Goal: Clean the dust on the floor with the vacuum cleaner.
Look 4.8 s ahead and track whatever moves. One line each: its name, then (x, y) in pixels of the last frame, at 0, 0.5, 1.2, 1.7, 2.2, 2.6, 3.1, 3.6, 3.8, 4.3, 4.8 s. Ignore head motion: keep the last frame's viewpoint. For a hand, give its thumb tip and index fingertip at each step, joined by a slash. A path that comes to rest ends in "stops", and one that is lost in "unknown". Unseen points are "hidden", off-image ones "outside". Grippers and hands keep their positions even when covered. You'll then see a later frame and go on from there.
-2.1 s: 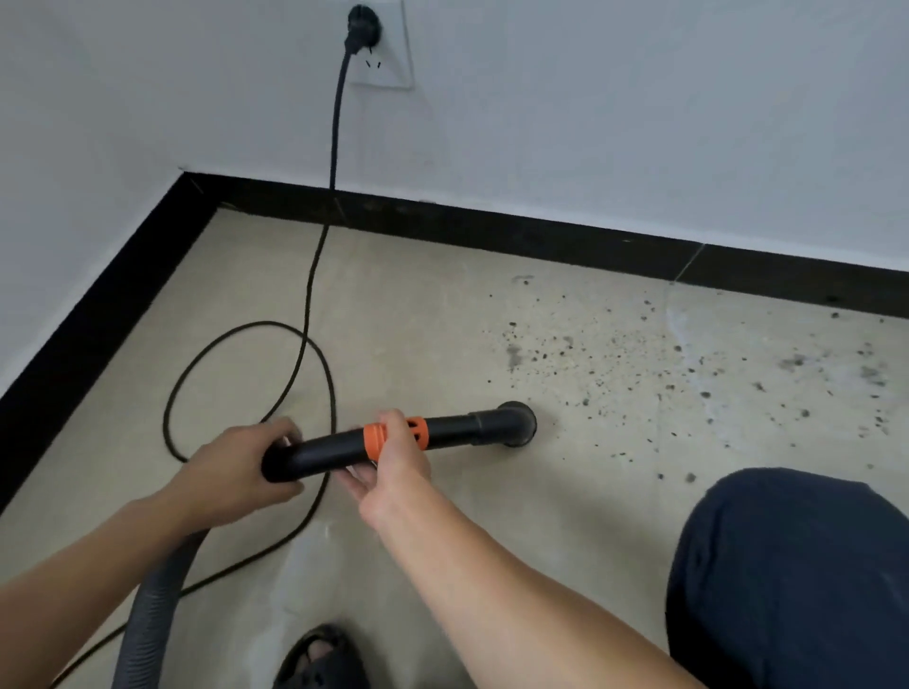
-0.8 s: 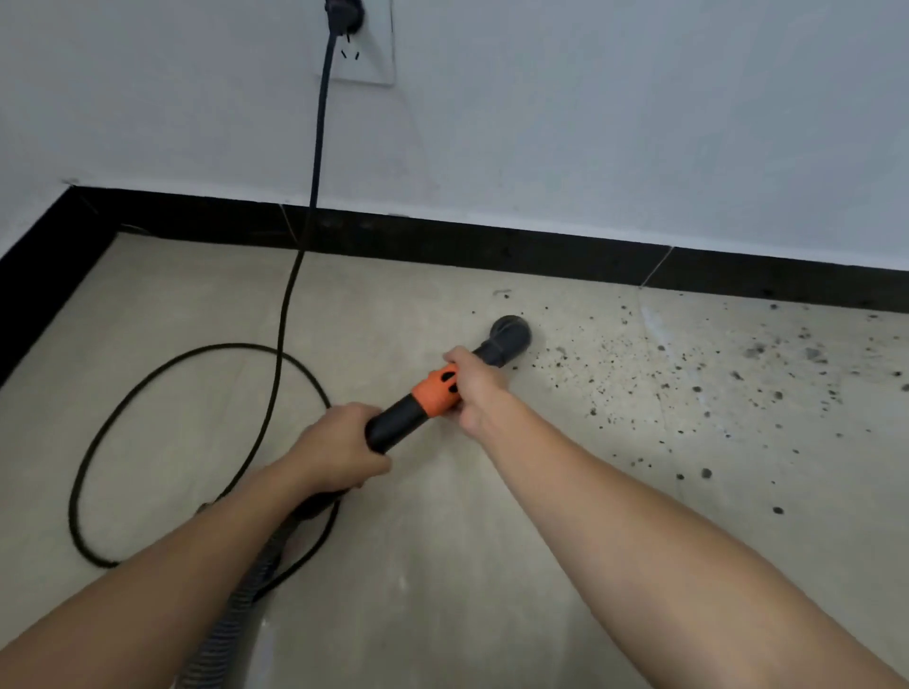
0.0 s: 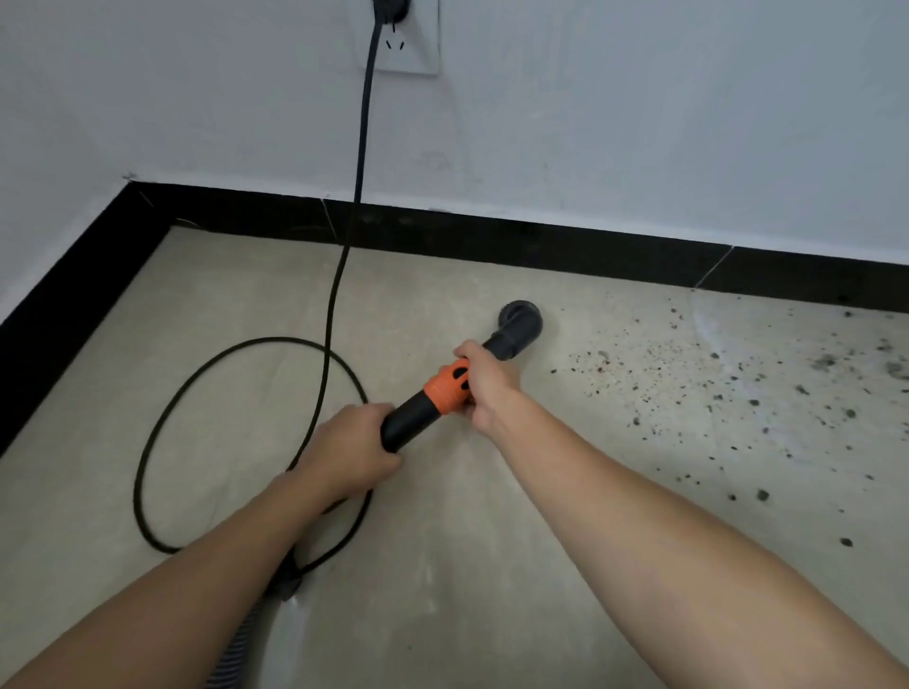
black vacuum hose wand with orange collar and brush nozzle: (447, 386) (362, 447) (465, 441) (430, 445) (531, 411) (497, 486) (505, 494) (694, 492) (737, 519) (603, 430) (566, 527)
left hand: (392, 455)/(391, 443) (292, 518)/(293, 504) (387, 486)/(399, 475) (344, 482)/(354, 468) (455, 452)/(464, 437) (413, 489)/(429, 482) (421, 484)/(439, 480) (601, 478)/(621, 474) (638, 491)/(659, 490) (527, 467)/(531, 454) (479, 545)/(487, 541)
right hand: (449, 357)/(456, 362) (380, 409)/(387, 422) (484, 410)/(484, 417) (456, 418)/(460, 430) (550, 384)/(552, 393) (529, 461)/(524, 471) (540, 475)/(532, 486) (724, 473)/(718, 482) (762, 498)/(759, 510) (623, 402)/(623, 413) (584, 492)/(570, 496)

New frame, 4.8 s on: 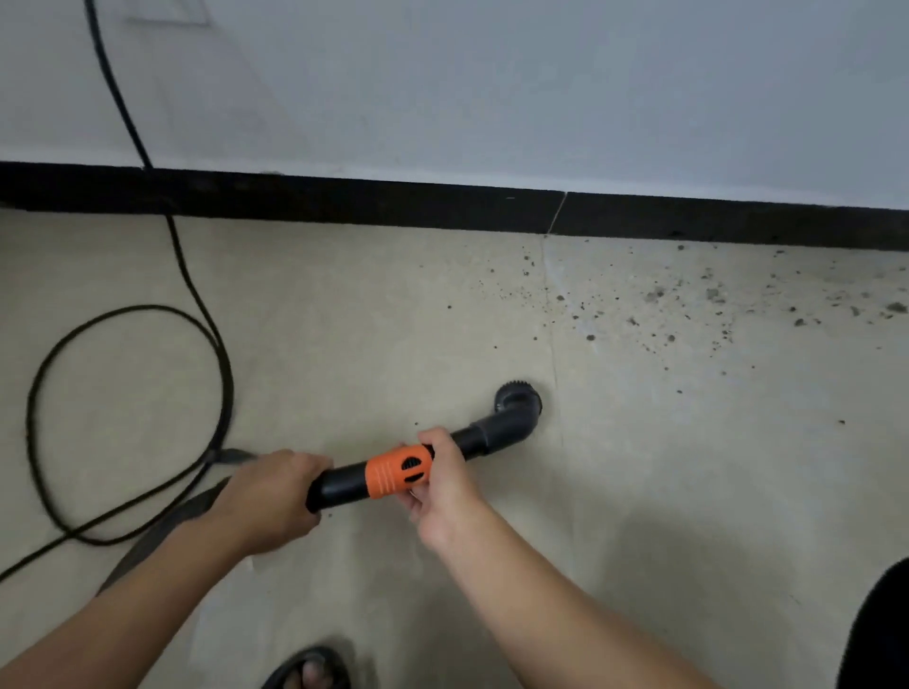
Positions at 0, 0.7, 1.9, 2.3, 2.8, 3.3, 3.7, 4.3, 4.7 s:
black vacuum hose wand with orange collar and brush nozzle: (396, 470) outside (419, 398) (412, 290) (386, 317) (411, 368) (431, 393) (493, 391) (453, 300)
left hand: (316, 497)/(314, 493) outside (353, 464)/(343, 447) (368, 362)/(351, 349) (338, 397)/(330, 376) (369, 456)/(354, 443) (376, 472)/(372, 459) (453, 455)/(446, 445) (431, 370)/(426, 358)
right hand: (410, 438)/(406, 443) (130, 642)/(157, 643) (427, 362)/(435, 370) (407, 267)/(414, 268) (382, 288)/(390, 293) (402, 328)/(407, 336) (443, 352)/(444, 360) (503, 348)/(501, 359) (518, 278)/(478, 306)

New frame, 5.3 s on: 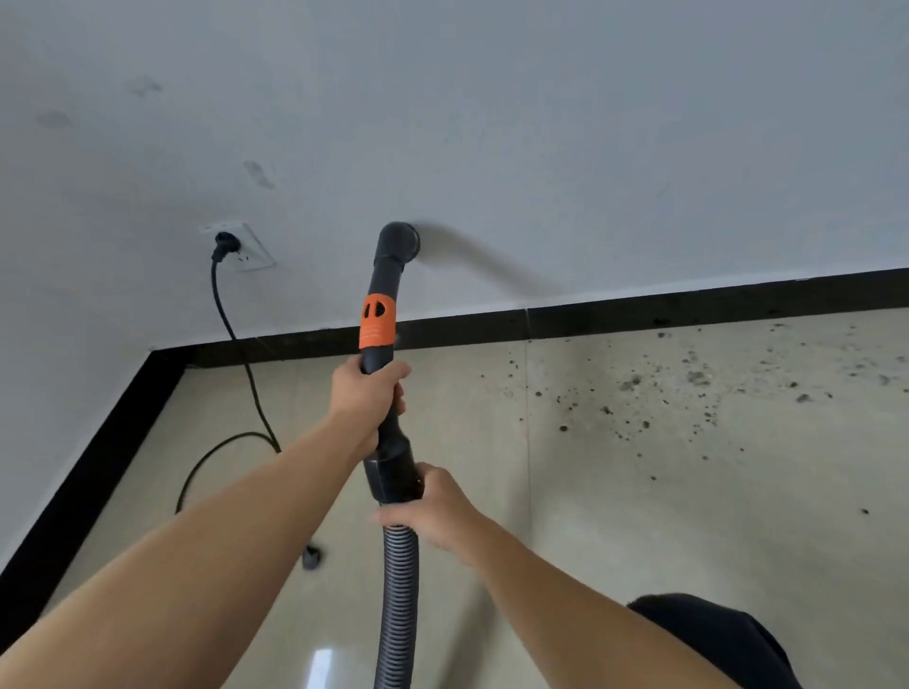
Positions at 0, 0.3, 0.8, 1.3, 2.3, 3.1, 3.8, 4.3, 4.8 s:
black vacuum hose wand with orange collar and brush nozzle: (378, 324) (400, 392) (415, 411) (465, 392) (428, 449) (494, 467) (535, 470) (556, 479) (456, 477)
left hand: (406, 371)/(396, 368) (429, 424)/(418, 425) (445, 423)/(435, 429) (486, 410)/(476, 407) (455, 424)/(446, 433) (507, 451)/(501, 467) (552, 461)/(541, 480) (576, 472)/(560, 487) (470, 467)/(460, 473)
right hand: (372, 525)/(389, 491) (431, 578)/(446, 544) (488, 542)/(491, 514) (454, 530)/(486, 500) (397, 527)/(419, 523) (428, 566)/(454, 571) (469, 579)/(487, 593) (491, 588)/(513, 599) (399, 579)/(438, 565)

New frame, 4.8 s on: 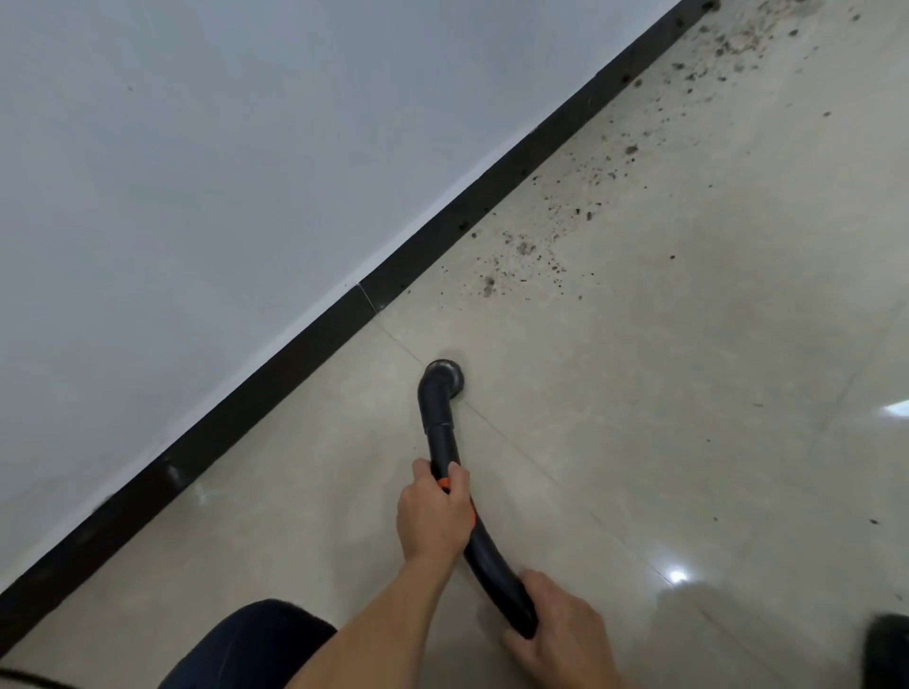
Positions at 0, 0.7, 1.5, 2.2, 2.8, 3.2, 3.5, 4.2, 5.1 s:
black vacuum hose wand with orange collar and brush nozzle: (447, 484) (459, 410) (525, 382) (464, 360) (531, 388) (622, 382) (668, 342) (626, 405) (598, 330)
left hand: (450, 462)/(443, 478) (436, 373)/(444, 398) (499, 358)/(502, 371) (453, 331)/(449, 345) (535, 355)/(534, 377) (629, 342)/(622, 366) (681, 307)/(664, 328) (630, 375)/(623, 391) (601, 298)/(590, 321)
right hand: (505, 628)/(504, 575) (523, 478)/(528, 457) (630, 397)/(617, 369) (534, 413)/(538, 395) (562, 471)/(569, 451) (626, 457)/(642, 444) (672, 415)/(678, 404) (679, 476)/(679, 458) (639, 390)/(641, 376)

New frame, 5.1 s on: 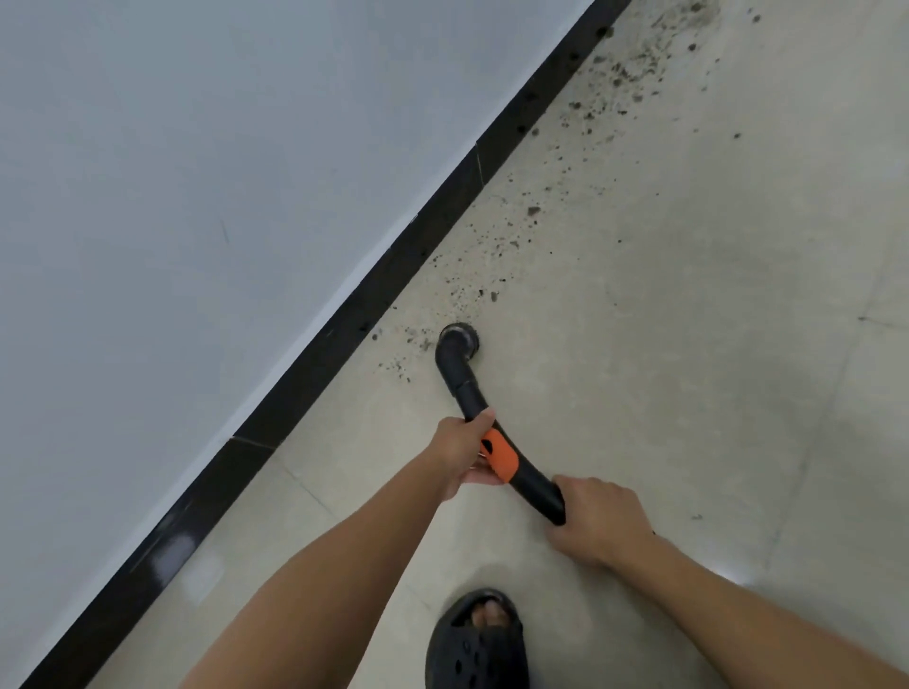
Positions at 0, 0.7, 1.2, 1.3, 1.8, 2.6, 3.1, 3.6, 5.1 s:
black vacuum hose wand with orange collar and brush nozzle: (498, 452) (516, 432) (485, 469) (487, 451) (433, 458) (419, 443) (497, 477) (545, 538) (471, 410)
left hand: (495, 415)/(493, 437) (509, 397)/(508, 416) (472, 433)/(478, 451) (476, 415)/(478, 431) (421, 425)/(426, 442) (415, 407)/(415, 423) (499, 438)/(492, 449) (540, 504)/(536, 515) (461, 382)/(462, 396)
right hand: (551, 523)/(553, 504) (569, 483)/(573, 465) (542, 515)/(544, 497) (539, 504)/(543, 488) (493, 510)/(492, 493) (465, 508)/(471, 493) (534, 556)/(540, 540) (609, 612)/(616, 590) (528, 446)/(530, 433)

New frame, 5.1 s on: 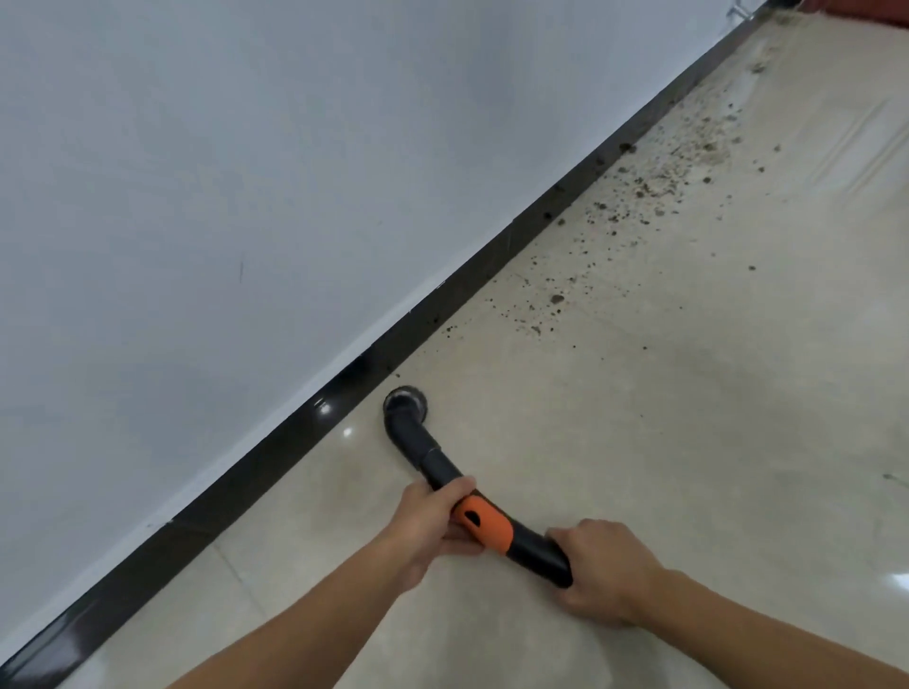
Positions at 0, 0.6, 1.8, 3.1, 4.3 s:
black vacuum hose wand with orange collar and brush nozzle: (484, 523) (498, 438) (551, 383) (505, 417) (761, 569)
left hand: (478, 487)/(472, 501) (488, 408)/(486, 425) (559, 351)/(546, 365) (503, 385)/(497, 402) (775, 524)/(741, 532)
right hand: (550, 581)/(553, 564) (557, 498)/(551, 485) (581, 455)/(584, 443) (543, 497)/(548, 479) outside

